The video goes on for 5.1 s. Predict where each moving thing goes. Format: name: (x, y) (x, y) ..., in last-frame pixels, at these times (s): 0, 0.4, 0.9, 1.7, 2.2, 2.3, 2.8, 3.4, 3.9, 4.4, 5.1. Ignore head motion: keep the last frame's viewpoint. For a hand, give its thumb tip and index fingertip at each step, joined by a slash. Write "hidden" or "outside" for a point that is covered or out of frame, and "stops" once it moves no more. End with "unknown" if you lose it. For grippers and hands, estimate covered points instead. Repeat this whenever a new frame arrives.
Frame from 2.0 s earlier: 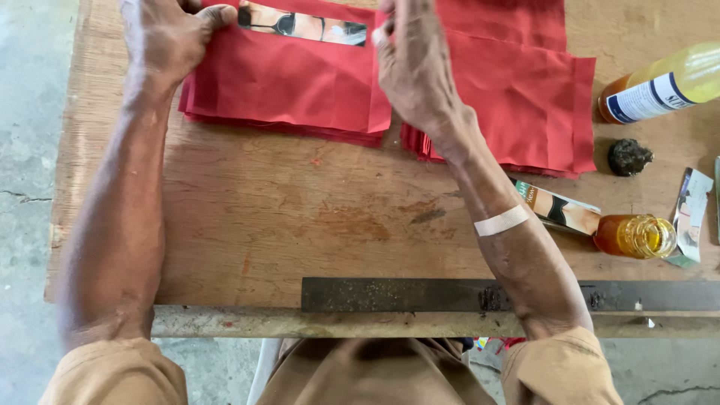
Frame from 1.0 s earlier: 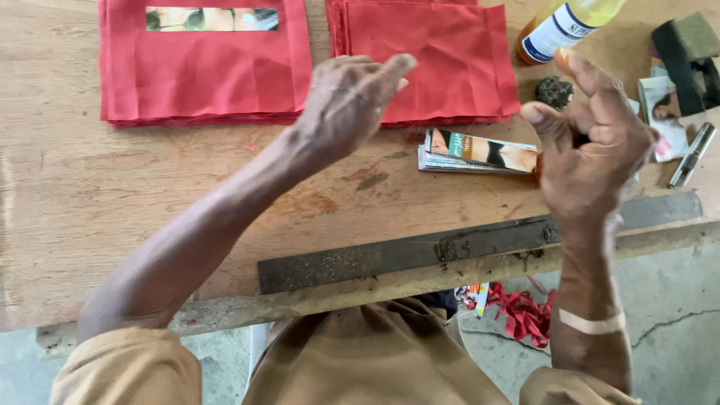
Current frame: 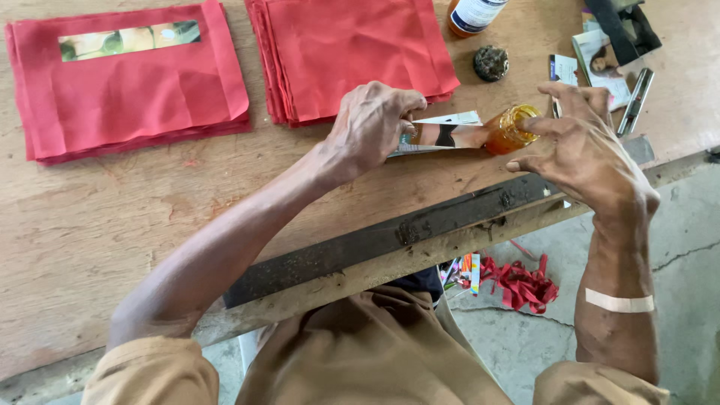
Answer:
printed paper strip with black patches: (436, 135) (444, 123) (462, 108) (423, 168) (487, 180) (476, 200) (459, 212) (458, 216) (446, 218) stops
left hand: (405, 115)/(416, 108) (405, 117)/(416, 111) (406, 107)/(437, 90) (375, 151)/(408, 137) (445, 174)/(453, 163) (456, 191)/(461, 186) (426, 208)/(425, 208) (429, 216)/(428, 214) (387, 262)/(391, 203) (384, 242)/(377, 198) (324, 167)/(318, 147)
right hand: (512, 179)/(523, 136) (520, 173)/(528, 127) (527, 176)/(533, 120) (596, 173)/(649, 135) (591, 215)/(678, 173) (567, 224)/(643, 179) (484, 278)/(515, 210) (475, 272)/(502, 209) (459, 273)/(496, 208) (427, 289)/(454, 218) (459, 274)/(482, 218)

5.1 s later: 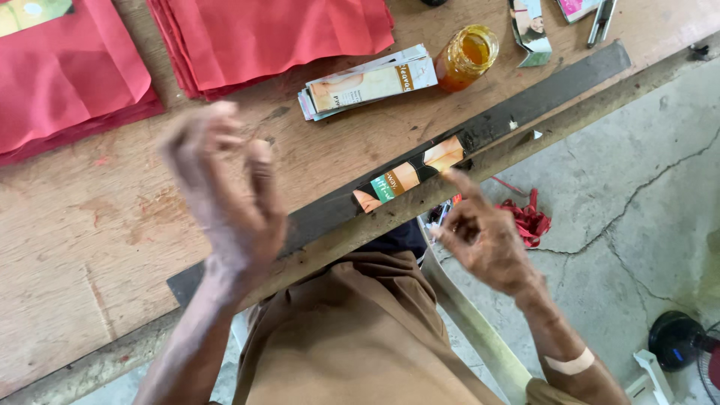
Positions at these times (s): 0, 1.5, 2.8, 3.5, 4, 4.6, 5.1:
red fabric piece: (279, 29) (279, 29) (279, 29) (279, 29) (268, 3) (251, 203) (242, 203)
printed paper strip with black patches: (408, 174) (408, 174) (419, 176) (535, 164) (477, 153) (450, 130) (463, 106)
left hand: (251, 137)/(232, 114) (304, 160)/(298, 143) (375, 217)/(376, 189) (267, 82)/(286, 31) (268, 62)/(275, 53) (256, 282)/(263, 247) (264, 237)/(258, 210)
right hand: (435, 232)/(452, 169) (410, 240)/(367, 189) (394, 215)/(397, 178) (555, 168)/(568, 160) (513, 156)/(524, 143) (487, 134)/(495, 104) (504, 111)/(516, 95)

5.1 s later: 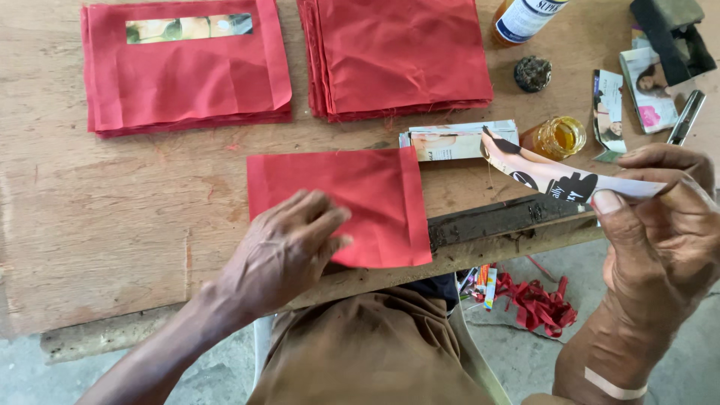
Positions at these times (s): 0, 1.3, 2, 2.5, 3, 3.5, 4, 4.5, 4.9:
red fabric piece: (340, 209) (328, 213) stops
printed paper strip with black patches: (562, 180) (508, 180) (455, 223) (380, 217) (325, 192) (323, 186) stops
left hand: (343, 243)/(343, 218) (279, 213)/(240, 184) (309, 221)/(325, 198) (264, 257)/(257, 245) (273, 205)/(261, 204) (278, 200)/(268, 195) (279, 200)/(269, 197) (265, 205)/(240, 170) (190, 190)/(164, 174)
right hand: (599, 193)/(611, 183) (533, 193)/(546, 186) (518, 225)/(503, 206) (488, 203)/(482, 188) (374, 184)/(383, 179) (366, 178)/(374, 173) (362, 177)/(371, 171) (411, 134)/(422, 114) (488, 142)/(511, 111)

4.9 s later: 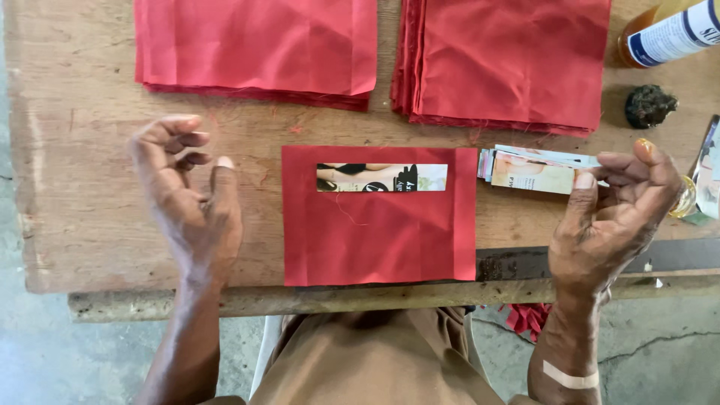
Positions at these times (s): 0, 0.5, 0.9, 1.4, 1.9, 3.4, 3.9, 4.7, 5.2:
red fabric piece: (379, 215) (379, 215) (379, 215) (379, 215) (379, 215) (379, 215) (377, 234) (361, 258) (418, 214)
printed paper strip with black patches: (381, 178) (381, 178) (381, 178) (381, 178) (381, 178) (381, 178) (378, 188) (367, 216) (403, 197)
left hand: (217, 156)/(190, 134) (304, 172)/(244, 129) (322, 185)/(262, 126) (321, 187)/(267, 124) (306, 161)/(243, 115) (319, 227)/(300, 176) (306, 200)/(303, 184) (302, 203)/(215, 135) (300, 249)/(191, 92)
right hand: (589, 180)/(637, 156) (512, 181)/(551, 154) (457, 204)/(508, 153) (326, 236)/(352, 165) (445, 220)/(482, 161) (429, 221)/(471, 163) (425, 219)/(500, 133) (362, 237)/(372, 71) (513, 179)/(688, 41)

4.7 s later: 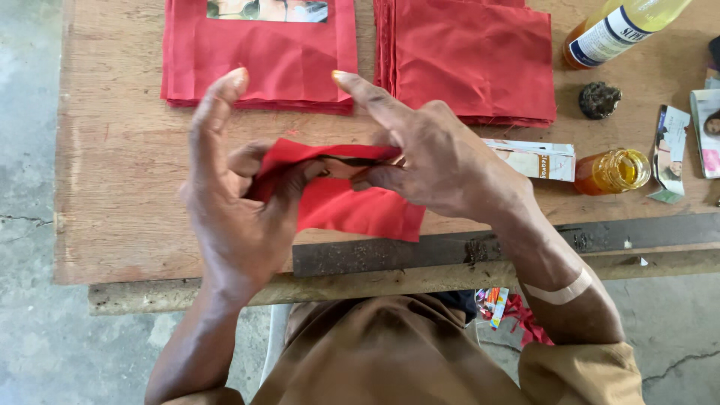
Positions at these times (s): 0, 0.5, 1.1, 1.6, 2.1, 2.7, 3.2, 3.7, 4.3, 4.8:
red fabric piece: (343, 191) (377, 144) (453, 155) (337, 126) (268, 40) (266, 44) (266, 21) stops
printed paper strip with black patches: (349, 168) (371, 143) (446, 134) (348, 98) (274, 6) (275, 13) outside stops
pale paper strip with brown band: (526, 163) (526, 163) (526, 163) (526, 163) (526, 163) (526, 163) (526, 163) (526, 163) (532, 143) (548, 142)
left hand: (298, 156)/(237, 90) (298, 193)/(222, 74) (354, 166)/(332, 74) (231, 98)/(172, 28) (199, 9)/(187, 6) (210, 11)/(195, 11) outside/(199, 5) outside (497, 131)/(483, 123) (502, 116)/(504, 104)
right hand: (346, 184)/(339, 55) (442, 112)/outside (523, 119)/(595, 17) (438, 95)/(459, 15) (328, 5)/outside outside (346, 26)/outside (435, 91)/(436, 33) (582, 230)/(623, 168) (604, 203)/(628, 160)

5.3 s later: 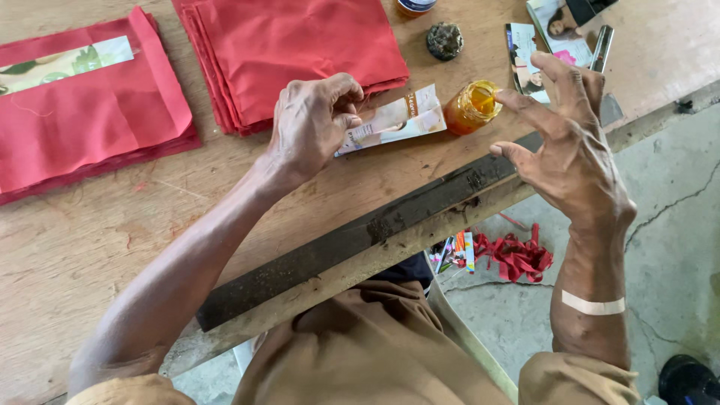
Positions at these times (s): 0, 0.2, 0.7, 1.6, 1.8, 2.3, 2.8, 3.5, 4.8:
pale paper strip with brown band: (388, 116) (391, 99) (401, 94) (435, 205) (434, 207) (431, 207) (425, 206) stops
left hand: (350, 108)/(355, 96) (345, 108)/(361, 95) (358, 104)/(390, 49) (409, 214)/(417, 203) (409, 216)/(418, 205) (408, 216)/(417, 206) (352, 262)/(347, 193) (354, 267)/(341, 203) (362, 244)/(355, 220)
right hand: (495, 157)/(492, 100) (490, 158)/(492, 102) (518, 146)/(522, 118) (463, 260)/(488, 189) (461, 258)/(484, 187) (442, 261)/(466, 190) (401, 287)/(405, 218) (449, 250)/(476, 176) (424, 265)/(383, 222)

